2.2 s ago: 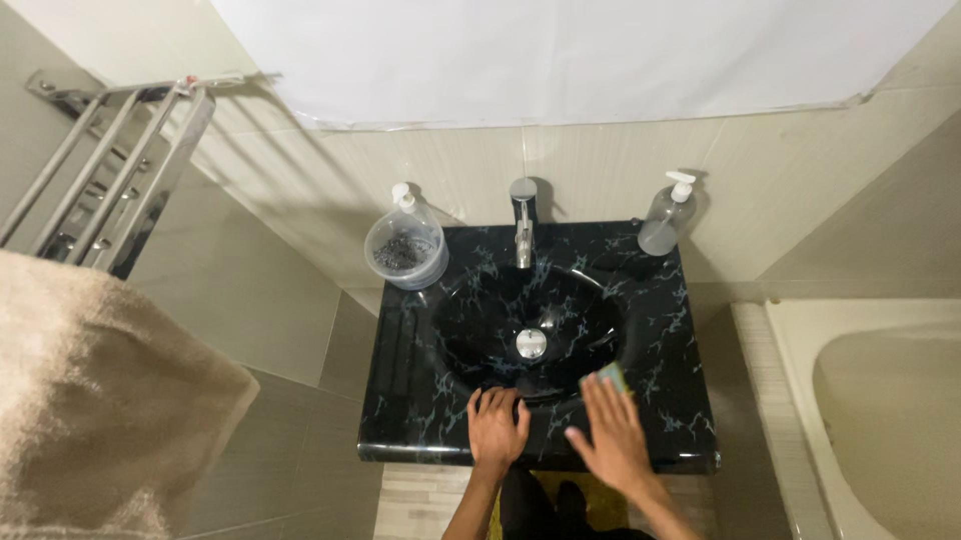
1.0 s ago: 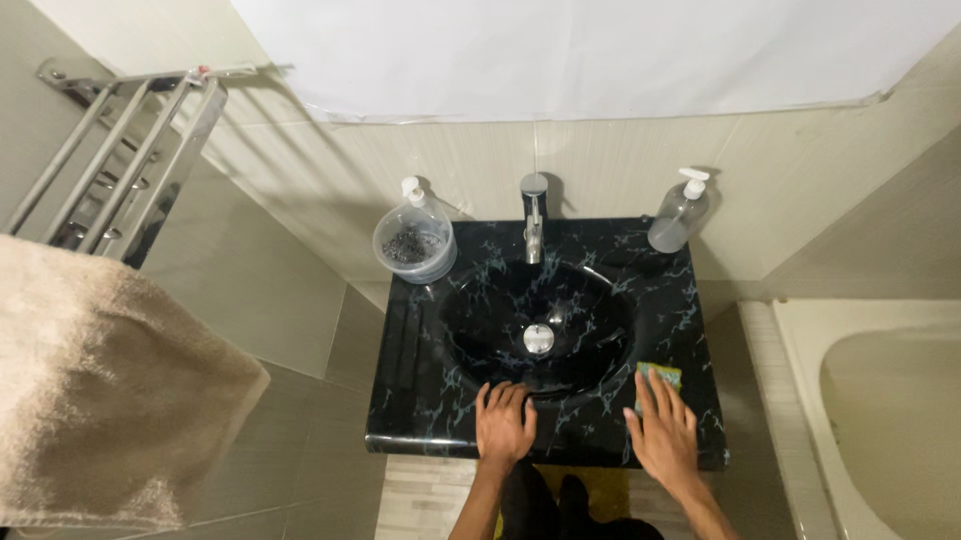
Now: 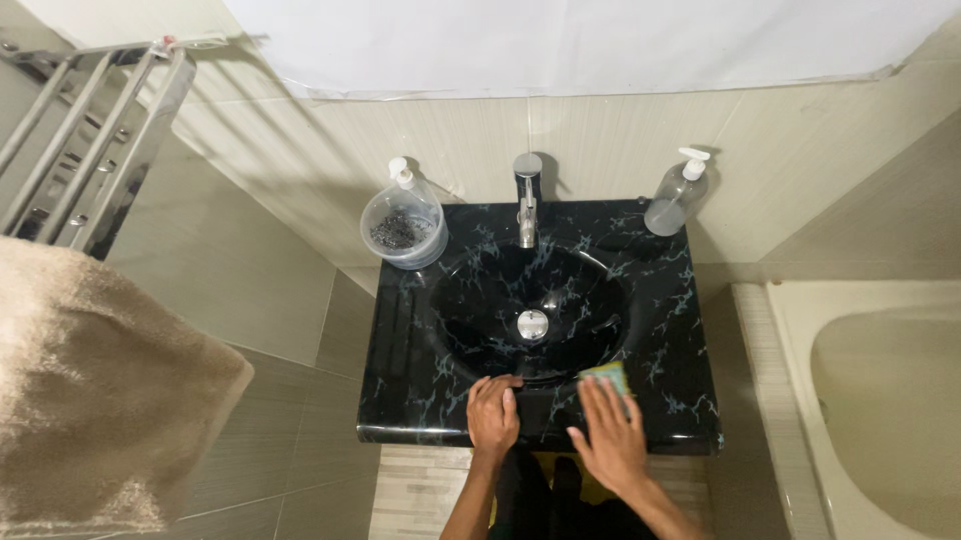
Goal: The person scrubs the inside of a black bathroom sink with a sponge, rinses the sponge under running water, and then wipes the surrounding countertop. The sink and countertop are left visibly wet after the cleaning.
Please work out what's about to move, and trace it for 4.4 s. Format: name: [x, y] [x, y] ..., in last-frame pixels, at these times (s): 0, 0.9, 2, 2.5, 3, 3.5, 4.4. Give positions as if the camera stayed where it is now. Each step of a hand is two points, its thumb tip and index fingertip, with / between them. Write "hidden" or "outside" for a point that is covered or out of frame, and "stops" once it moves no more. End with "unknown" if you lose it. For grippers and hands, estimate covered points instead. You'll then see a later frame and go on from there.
yellow-green sponge: [604, 382] [604, 396] [455, 369] [411, 360] [382, 330] [388, 334] [409, 346]
left hand: [505, 388]/[517, 385] [502, 385]/[517, 387] [381, 358]/[368, 333] [354, 353]/[347, 337] [343, 355]/[345, 343] [346, 354]/[348, 342] [371, 352]/[362, 340]
right hand: [571, 426]/[587, 382] [595, 430]/[592, 395] [431, 410]/[451, 355] [389, 410]/[400, 359] [370, 375]/[370, 333] [371, 377]/[376, 335] [385, 387]/[398, 336]

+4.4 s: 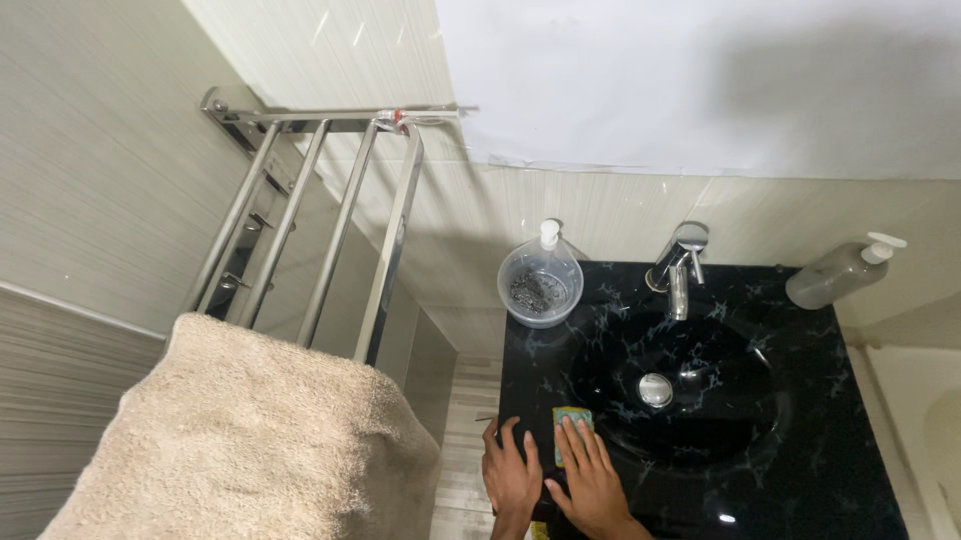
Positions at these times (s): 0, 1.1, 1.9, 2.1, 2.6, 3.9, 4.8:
yellow-green sponge: [572, 430] [562, 433] [718, 470] [624, 460] [698, 490] [652, 501] [615, 495]
left hand: [527, 434]/[512, 417] [518, 424]/[507, 410] [529, 437]/[519, 417] [534, 435]/[518, 417] [557, 444]/[537, 414] [561, 447]/[540, 414] [563, 450]/[543, 415]
right hand: [547, 476]/[560, 419] [552, 474]/[549, 435] [678, 489]/[702, 453] [593, 502]/[618, 455] [660, 513]/[686, 476] [637, 532]/[640, 504] [604, 539]/[606, 508]

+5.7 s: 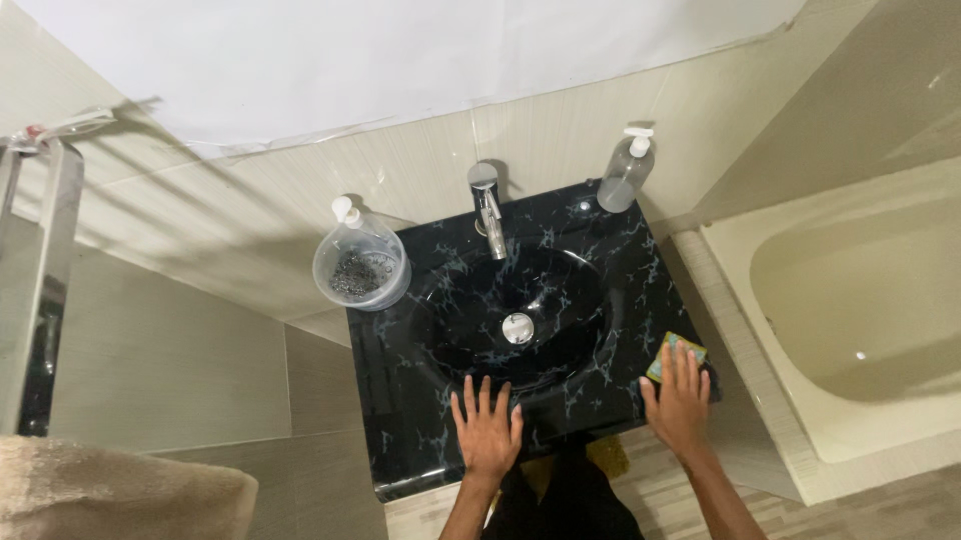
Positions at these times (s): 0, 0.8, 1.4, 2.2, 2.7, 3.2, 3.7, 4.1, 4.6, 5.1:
yellow-green sponge: [676, 359] [605, 381] [621, 320] [618, 323] [601, 345] [607, 345] [594, 355] [609, 321] [543, 368] [498, 378]
left hand: [515, 409]/[505, 385] [562, 381]/[547, 365] [561, 379]/[556, 368] [528, 401]/[520, 362] [567, 382]/[559, 363] [562, 382]/[556, 366] [564, 381]/[556, 365] [561, 383]/[542, 370] [520, 387]/[508, 369] [455, 386]/[433, 366]
right hand: [636, 381]/[664, 347] [600, 429]/[595, 381] [604, 366]/[607, 315] [606, 349]/[610, 321] [588, 380]/[589, 342] [590, 387]/[594, 340] [579, 404]/[583, 352] [590, 353]/[590, 319] [532, 396]/[532, 369] [495, 407]/[489, 375]

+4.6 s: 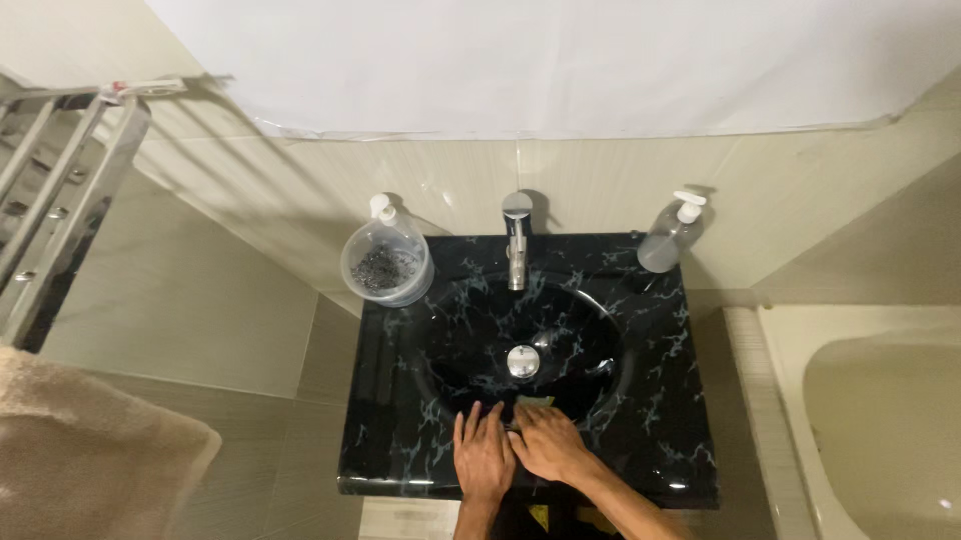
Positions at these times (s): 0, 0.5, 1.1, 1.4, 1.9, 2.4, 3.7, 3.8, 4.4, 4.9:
yellow-green sponge: [533, 409] [486, 405] [445, 350] [532, 272] [485, 265] [582, 261] [595, 266] [569, 268] [591, 309] [515, 307]
left hand: [501, 422]/[497, 400] [439, 402]/[425, 375] [422, 376]/[412, 344] [423, 364]/[413, 332] [421, 347]/[409, 313] [391, 307]/[309, 298] [435, 335]/[407, 314] stops
right hand: [512, 435]/[522, 407] [473, 433]/[478, 400] [433, 377]/[442, 344] [498, 289]/[532, 267] [486, 294]/[472, 266] [558, 284]/[570, 259] [582, 270]/[588, 271] [557, 272]/[565, 267] [582, 333]/[573, 304] [515, 325]/[497, 306]

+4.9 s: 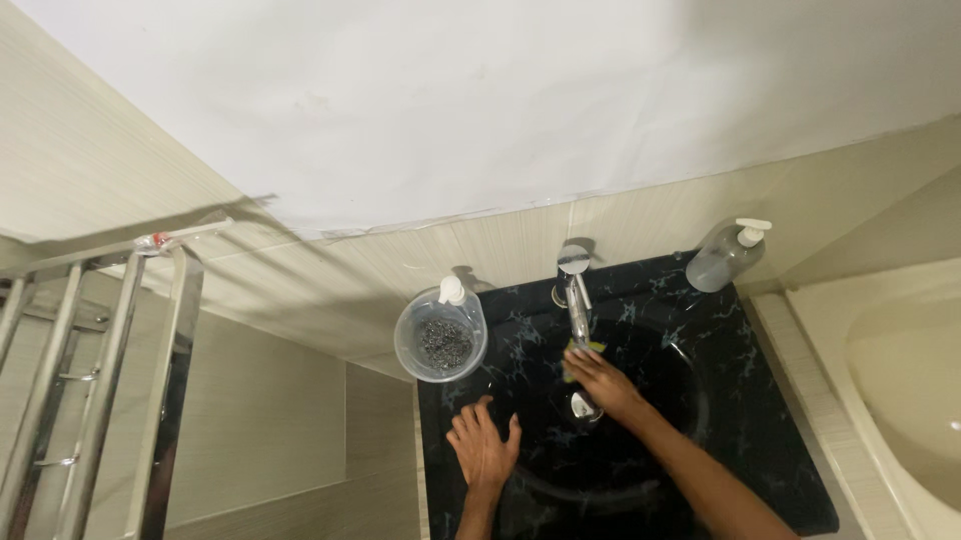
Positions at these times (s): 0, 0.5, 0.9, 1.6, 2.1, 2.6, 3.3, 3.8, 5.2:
yellow-green sponge: [583, 359] [613, 383] [607, 456] [658, 427] [573, 470] [520, 457] [550, 361] [506, 445] [594, 468]
left hand: [515, 417]/[486, 397] [517, 420]/[486, 398] [516, 419]/[486, 399] [514, 423]/[483, 403] [495, 439]/[481, 425] [471, 451]/[466, 436] [467, 454]/[469, 442] [480, 454]/[483, 445] [492, 462]/[487, 442]
right hand: [586, 376]/[564, 360] [617, 413]/[598, 369] [618, 463]/[598, 443] [637, 475]/[643, 438] [557, 508]/[557, 463] [522, 494]/[506, 455] [533, 387]/[546, 350] [508, 495]/[494, 459] [589, 477]/[591, 461]

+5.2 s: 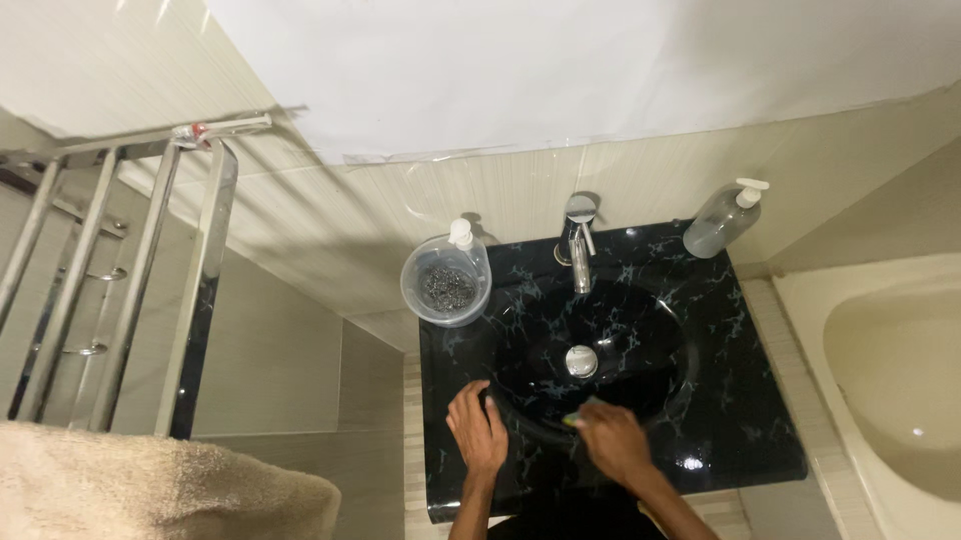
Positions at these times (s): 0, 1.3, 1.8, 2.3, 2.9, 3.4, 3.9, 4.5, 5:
yellow-green sponge: [586, 414] [570, 434] [593, 434] [647, 424] [652, 445] [660, 427] [680, 416] [713, 398] [712, 397]
left hand: [489, 399]/[485, 381] [510, 407]/[508, 417] [555, 426]/[542, 404] [590, 435]/[567, 414] [585, 432]/[562, 419] [587, 428]/[566, 414] [588, 428]/[571, 415] stops
right hand: [580, 421]/[583, 409] [561, 457]/[561, 424] [581, 461]/[582, 432] [632, 453]/[628, 424] [653, 459]/[642, 431] [659, 451]/[645, 419] [680, 448]/[669, 414] [690, 438]/[700, 388] [691, 432]/[699, 387]

